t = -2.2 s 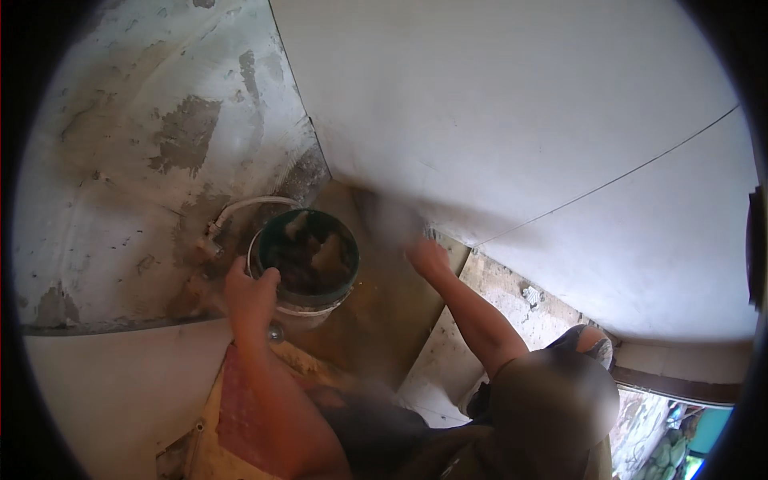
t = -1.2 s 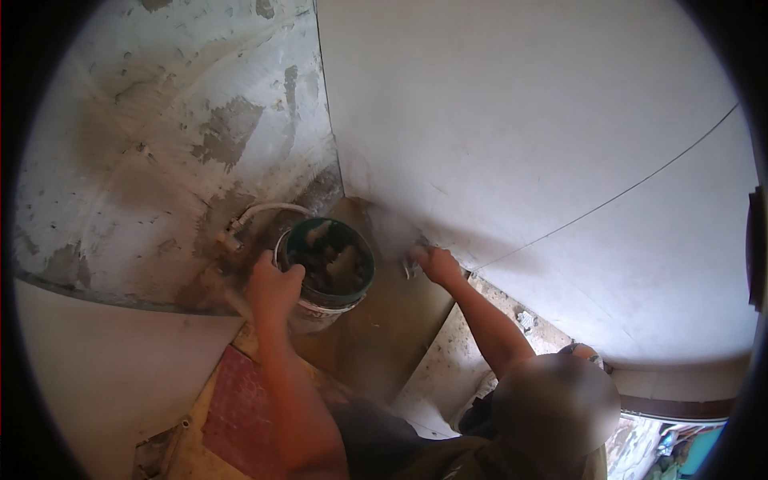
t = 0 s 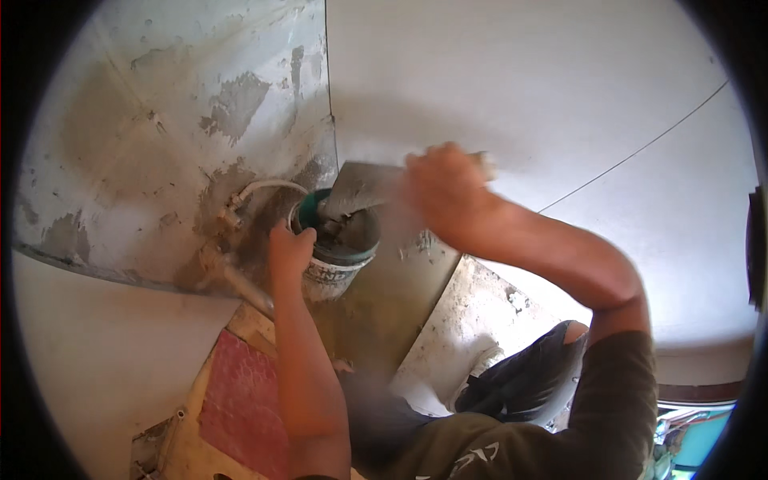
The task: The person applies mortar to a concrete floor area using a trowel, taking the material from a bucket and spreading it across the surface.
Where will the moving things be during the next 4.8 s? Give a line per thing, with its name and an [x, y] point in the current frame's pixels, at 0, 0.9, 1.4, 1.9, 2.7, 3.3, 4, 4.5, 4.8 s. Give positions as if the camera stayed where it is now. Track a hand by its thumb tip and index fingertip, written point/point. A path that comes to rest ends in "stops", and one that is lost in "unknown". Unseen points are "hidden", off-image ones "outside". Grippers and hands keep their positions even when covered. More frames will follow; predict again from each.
green and white mortar bucket: [335, 240] [318, 239] [323, 229] [326, 241] [318, 245] [336, 241] [312, 236] [322, 233] [322, 224]
flat steel trowel with wooden handle: [382, 186] [411, 253] [418, 248] [411, 229] [407, 227] [382, 201] [412, 290] [420, 280] [416, 274]
left hand: [307, 233]/[294, 226] [287, 240]/[276, 235] [298, 233]/[285, 228] [299, 238]/[286, 231] [293, 241]/[280, 235] [312, 232]/[300, 220] [287, 234]/[275, 229] [293, 233]/[284, 226] [291, 226]/[284, 217]
right hand: [435, 216]/[429, 199] [415, 268]/[425, 268] [421, 269]/[433, 268] [421, 249]/[433, 248] [426, 247]/[443, 251] [407, 216]/[415, 204] [428, 314]/[438, 319] [437, 310]/[448, 315] [427, 297]/[437, 299]

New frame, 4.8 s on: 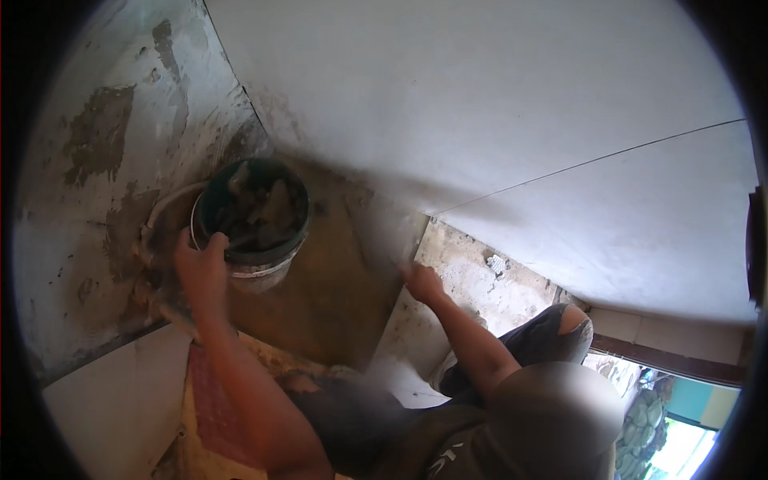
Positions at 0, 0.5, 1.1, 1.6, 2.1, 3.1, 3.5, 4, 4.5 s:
green and white mortar bucket: [252, 221] [253, 237] [235, 245] [236, 238] [236, 242] [232, 239] [243, 239] [250, 231] [240, 256]
flat steel trowel with wooden handle: [384, 242] [391, 260] [338, 268] [386, 261] [362, 259] [390, 260] [371, 252] [395, 251] [427, 244]
left hand: [215, 234]/[207, 222] [219, 242]/[212, 234] [200, 254]/[191, 246] [203, 248]/[196, 240] [197, 252]/[187, 243] [195, 251]/[182, 240] [204, 250]/[194, 239] [208, 243]/[200, 235] [198, 257]/[191, 245]
right hand: [399, 268]/[411, 267] [397, 301]/[411, 300] [326, 314]/[342, 298] [356, 302]/[371, 298] [331, 295]/[350, 296] [358, 280]/[371, 284] [337, 276]/[350, 280] [359, 270]/[371, 276] [446, 271]/[447, 259]

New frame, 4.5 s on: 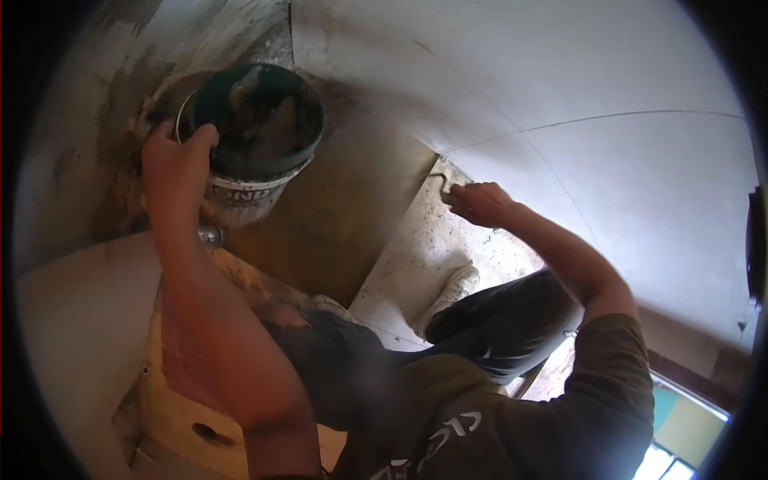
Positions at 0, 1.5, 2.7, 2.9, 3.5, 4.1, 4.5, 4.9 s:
green and white mortar bucket: [252, 138] [247, 133] [245, 125] [301, 180] [243, 298] [183, 303] stops
flat steel trowel with wooden handle: [438, 178] [358, 145] [360, 151] [407, 169] [403, 150] [354, 90] [341, 85] [327, 117]
left hand: [205, 130]/[198, 122] [209, 128]/[193, 126] [185, 153]/[169, 139] [238, 208]/[219, 165] [227, 331]/[212, 302] [167, 334]/[152, 324] [146, 315]/[145, 323] [141, 309]/[146, 321]
right hand: [453, 208]/[455, 197] [395, 173]/[403, 161] [359, 186]/[361, 182] [384, 201]/[394, 197] [400, 199]/[413, 189] [359, 128]/[368, 115] [345, 124]/[349, 109] [328, 139]/[330, 137]

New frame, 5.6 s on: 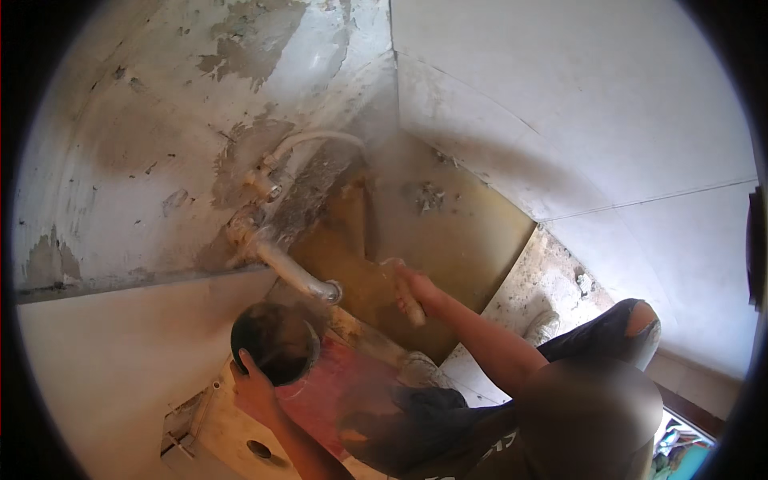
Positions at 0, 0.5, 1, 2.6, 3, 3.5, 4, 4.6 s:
flat steel trowel with wooden handle: [382, 238] [386, 226] [408, 217] [382, 188] [375, 187] [393, 204] [410, 197] [387, 242]
left hand: [245, 350]/[236, 363] [239, 340]/[229, 351] [237, 337]/[236, 345] [248, 328]/[240, 336] [245, 329]/[234, 337] [248, 330]/[230, 340] [249, 330]/[231, 339] [253, 326]/[239, 335]
right hand: [397, 261]/[394, 284] [401, 247]/[400, 264] [413, 236]/[408, 252] [388, 206]/[371, 226] [379, 209]/[360, 228] [397, 224]/[383, 240] [413, 211]/[397, 226] [404, 271]/[418, 268]

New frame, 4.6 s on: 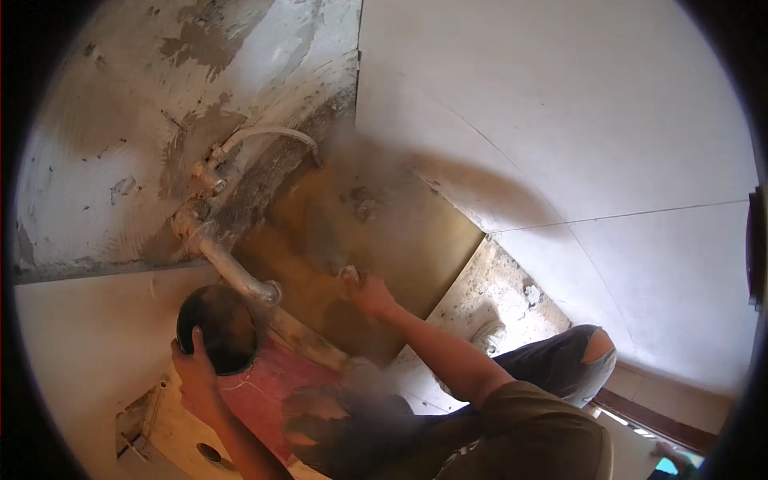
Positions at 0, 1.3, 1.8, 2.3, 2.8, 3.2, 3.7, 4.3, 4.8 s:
green and white mortar bucket: [218, 330] [229, 334] [284, 367] [354, 285] [360, 225] [345, 235] [337, 324] [284, 337] [287, 335]
flat steel trowel with wooden handle: [330, 246] [415, 196] [409, 186] [428, 185] [428, 199] [434, 154] [365, 177] [402, 214] [417, 201]
left hand: [194, 327]/[182, 335] [199, 354]/[192, 350] [249, 394]/[232, 370] [308, 289]/[305, 266] [328, 222]/[321, 199] [317, 244]/[300, 218] [301, 347]/[293, 309] [255, 363]/[245, 337] [258, 358]/[249, 331]
right hand: [345, 276]/[360, 273] [437, 217]/[441, 213] [432, 210]/[447, 208] [462, 216]/[481, 214] [475, 211]/[479, 198] [499, 199]/[507, 175] [365, 197]/[355, 210] [404, 236]/[402, 247] [432, 228]/[439, 220]

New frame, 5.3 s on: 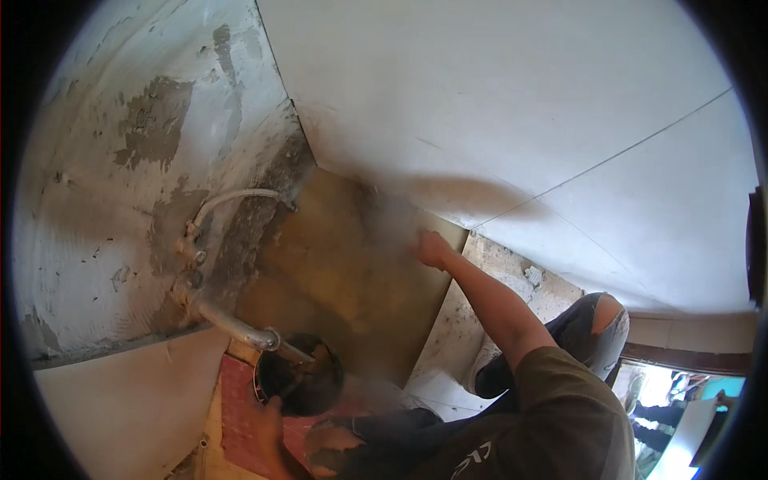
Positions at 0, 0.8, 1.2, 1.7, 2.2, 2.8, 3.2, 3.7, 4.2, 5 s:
green and white mortar bucket: [299, 374] [320, 373] [336, 339] [344, 283] [346, 327] [317, 367] [314, 371] [318, 374] [334, 364] [346, 339]
flat steel trowel with wooden handle: [392, 224] [373, 205] [392, 202] [410, 245] [413, 238] [401, 262] [403, 225] [393, 218] [391, 212] [407, 210]
left hand: [276, 401]/[262, 376] [298, 403]/[285, 383] [311, 357]/[300, 333] [324, 301]/[311, 280] [320, 350]/[303, 321] [298, 399]/[280, 373] [297, 405]/[277, 378] [302, 404]/[283, 378] [315, 393]/[299, 366] [323, 357]/[306, 326]
right hand: [402, 247]/[412, 236] [391, 226]/[400, 213] [423, 222]/[432, 205] [462, 263]/[463, 249] [435, 265]/[447, 254] [422, 292]/[436, 291] [419, 249]/[431, 246] [409, 240]/[412, 237] [407, 224]/[421, 231] [438, 237]/[456, 233]

